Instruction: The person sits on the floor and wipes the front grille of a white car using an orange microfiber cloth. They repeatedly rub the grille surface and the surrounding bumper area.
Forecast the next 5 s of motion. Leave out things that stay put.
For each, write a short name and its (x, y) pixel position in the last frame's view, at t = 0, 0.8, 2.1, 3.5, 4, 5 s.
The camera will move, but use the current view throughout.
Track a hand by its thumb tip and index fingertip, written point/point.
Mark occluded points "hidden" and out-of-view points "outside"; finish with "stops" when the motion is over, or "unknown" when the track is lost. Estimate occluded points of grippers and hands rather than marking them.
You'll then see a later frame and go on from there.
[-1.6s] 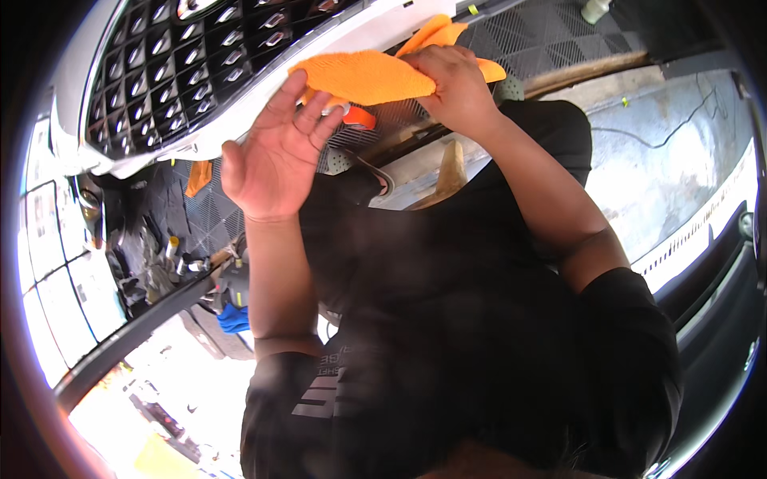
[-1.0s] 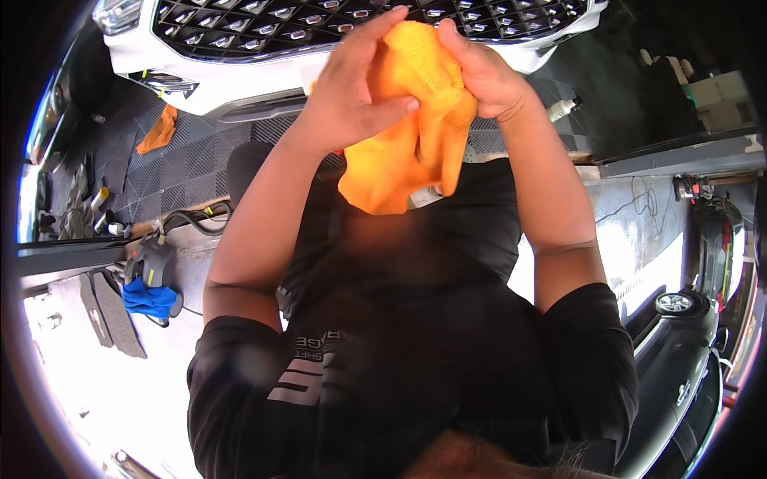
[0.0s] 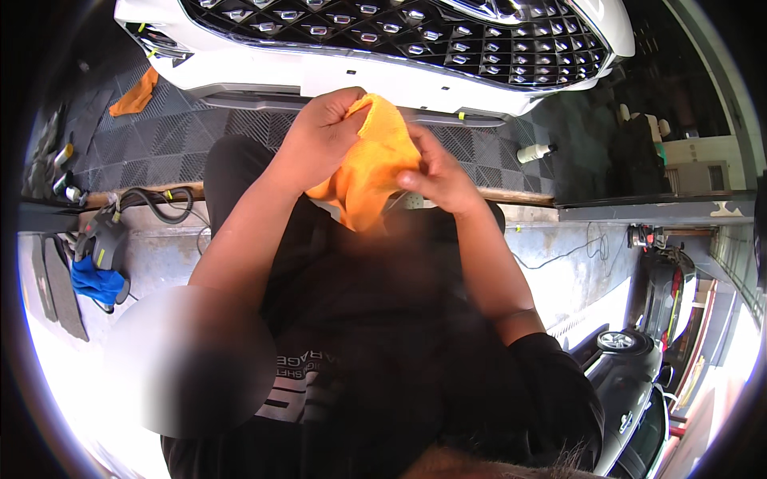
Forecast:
orange microfiber cloth: (372, 162) (407, 128) (394, 110) (372, 102) (364, 100) (401, 111)
left hand: (362, 106)/(368, 115) (372, 179)/(370, 166) (381, 177)/(381, 163) (370, 173)/(370, 155) (383, 182)/(387, 165) (379, 180)/(381, 164)
right hand: (391, 178)/(387, 134) (397, 96)/(416, 82) (409, 82)/(425, 80) (395, 73)/(399, 69) (376, 70)/(391, 69) (412, 78)/(430, 81)

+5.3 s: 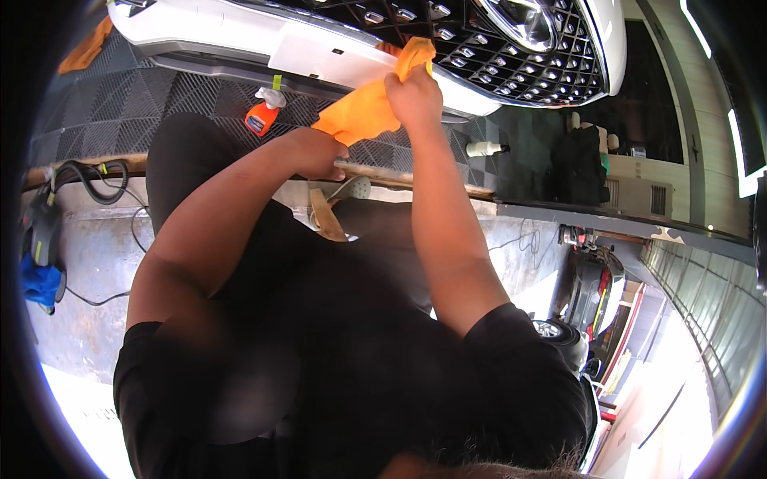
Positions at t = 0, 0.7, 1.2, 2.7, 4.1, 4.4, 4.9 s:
orange microfiber cloth: (369, 104) (346, 113) (312, 80) (317, 84) (348, 198) (324, 171) (352, 85)
left hand: (340, 180)/(342, 158) (353, 184)/(356, 164) (348, 183)/(350, 164) (346, 185)/(353, 162) (326, 188)/(331, 179) (308, 125)/(312, 127) (354, 3)/(375, 17)
right hand: (391, 80)/(411, 80) (360, 97)/(374, 85) (339, 57)/(347, 41) (334, 61)/(349, 49) (368, 203)/(347, 182) (352, 166)/(340, 153) (364, 157)/(358, 135)

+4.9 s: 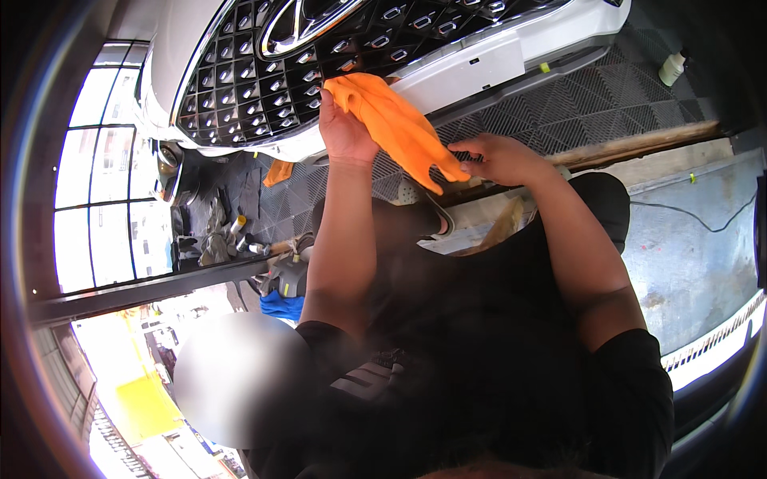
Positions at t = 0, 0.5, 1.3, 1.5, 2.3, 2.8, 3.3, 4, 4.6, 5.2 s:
orange microfiber cloth: (395, 126) (407, 125) (390, 127) (396, 163) (399, 98) (362, 130) (366, 146) (390, 100) (408, 91) (372, 122)
left hand: (326, 92)/(354, 76) (363, 87)/(373, 79) (363, 96)/(367, 93) (334, 130)/(363, 115) (320, 76)/(343, 61) (337, 105)/(328, 107) (336, 117)/(328, 107) (358, 57)/(356, 57) (358, 51)/(372, 40) (347, 82)/(328, 92)
right hand: (464, 168)/(455, 149) (460, 174)/(448, 149) (462, 171)/(452, 137) (453, 175)/(443, 143) (457, 171)/(442, 135) (458, 174)/(447, 136) (460, 170)/(449, 127) (453, 173)/(442, 128) (458, 173)/(449, 137) (458, 170)/(449, 128)

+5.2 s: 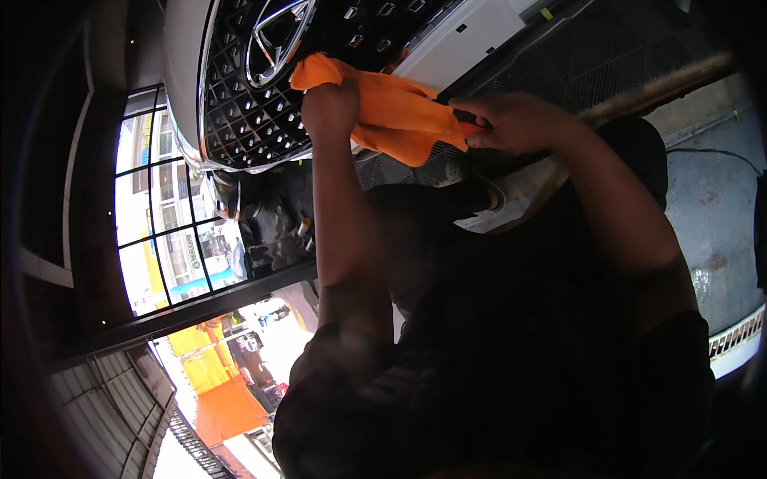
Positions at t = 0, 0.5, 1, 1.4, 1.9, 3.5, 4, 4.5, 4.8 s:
orange microfiber cloth: (386, 110) (396, 116) (406, 125) (393, 95) (413, 98) outside (401, 42) (433, 13) (364, 83)
left hand: (348, 80)/(337, 93) (354, 68)/(341, 73) (363, 85)/(347, 83) (380, 78)/(352, 78) (385, 73)/(353, 68) (405, 125)/(399, 103) (405, 131)/(396, 106) (420, 130)/(416, 105) (406, 129)/(403, 108)
right hand: (474, 141)/(458, 99) (471, 144)/(455, 103) (477, 147)/(458, 107) (486, 147)/(466, 105) (491, 148)/(474, 109) outside outside outside (312, 56)/(307, 27)

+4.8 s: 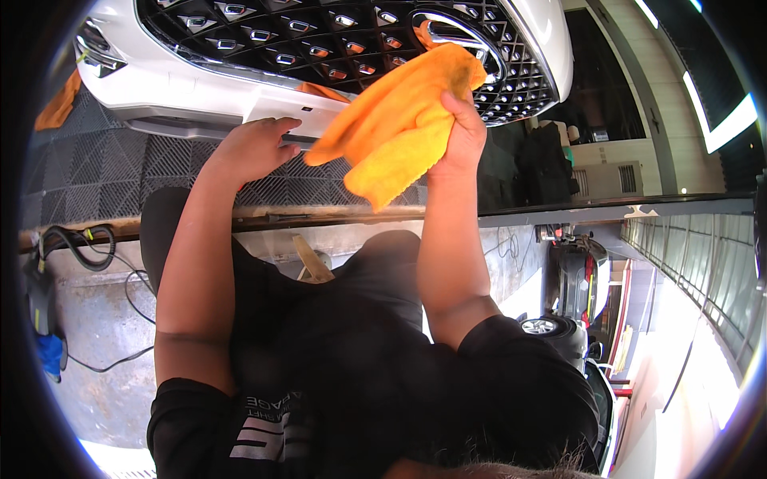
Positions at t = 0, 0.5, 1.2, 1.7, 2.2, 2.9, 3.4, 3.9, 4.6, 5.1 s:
orange microfiber cloth: (399, 120) (372, 104) (351, 100) (417, 114) (403, 114) (341, 228) (351, 200) (345, 198) (301, 139) (407, 131)
left hand: (296, 151)/(295, 127) (298, 150)/(299, 123) (304, 150)/(310, 132) (293, 148)/(296, 124) (290, 153)/(293, 130) (364, 212)/(355, 194) (342, 170)/(337, 164) (338, 186)/(327, 180) (334, 111)/(325, 73) (411, 47)/(424, 58)
right hand: (447, 90)/(442, 59) (426, 72)/(441, 48) (393, 58)/(411, 36) (439, 93)/(452, 64) (444, 102)/(463, 71) (388, 196)/(364, 176) (387, 195)/(381, 189) (409, 157)/(397, 153) (328, 253)/(324, 241) (319, 235)/(315, 222)

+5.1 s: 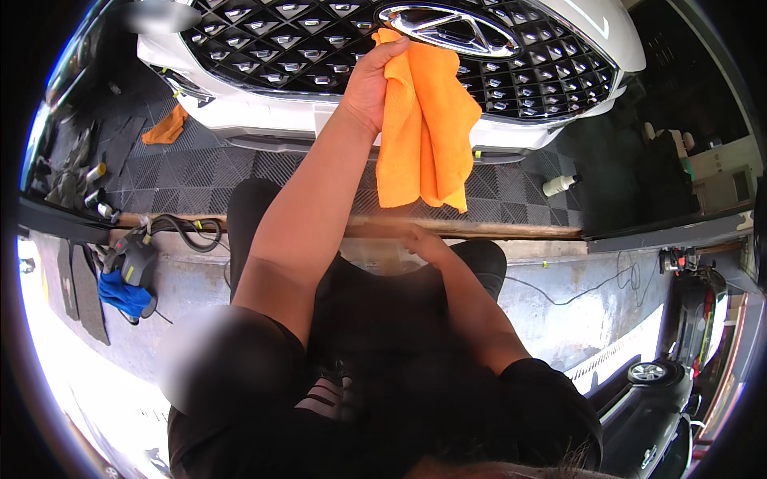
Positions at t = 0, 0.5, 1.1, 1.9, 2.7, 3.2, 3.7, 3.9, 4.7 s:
orange microfiber cloth: (425, 120) (410, 111) (395, 131) (332, 121) (344, 123) (331, 132) (312, 104) (329, 113) (320, 120)
left hand: (396, 43)/(424, 49) (394, 44)/(413, 47) (385, 65)/(398, 62) (359, 77)/(345, 39) (361, 86)/(339, 39) (361, 93)/(353, 48) (328, 80)/(352, 43) (336, 80)/(355, 41) (315, 94)/(323, 56)
right hand: (399, 240)/(399, 229) (396, 233)/(395, 220) (394, 226)/(393, 212) (396, 223)/(396, 207) (395, 221)/(395, 205) (394, 221)/(394, 203) (395, 225)/(394, 206) stops

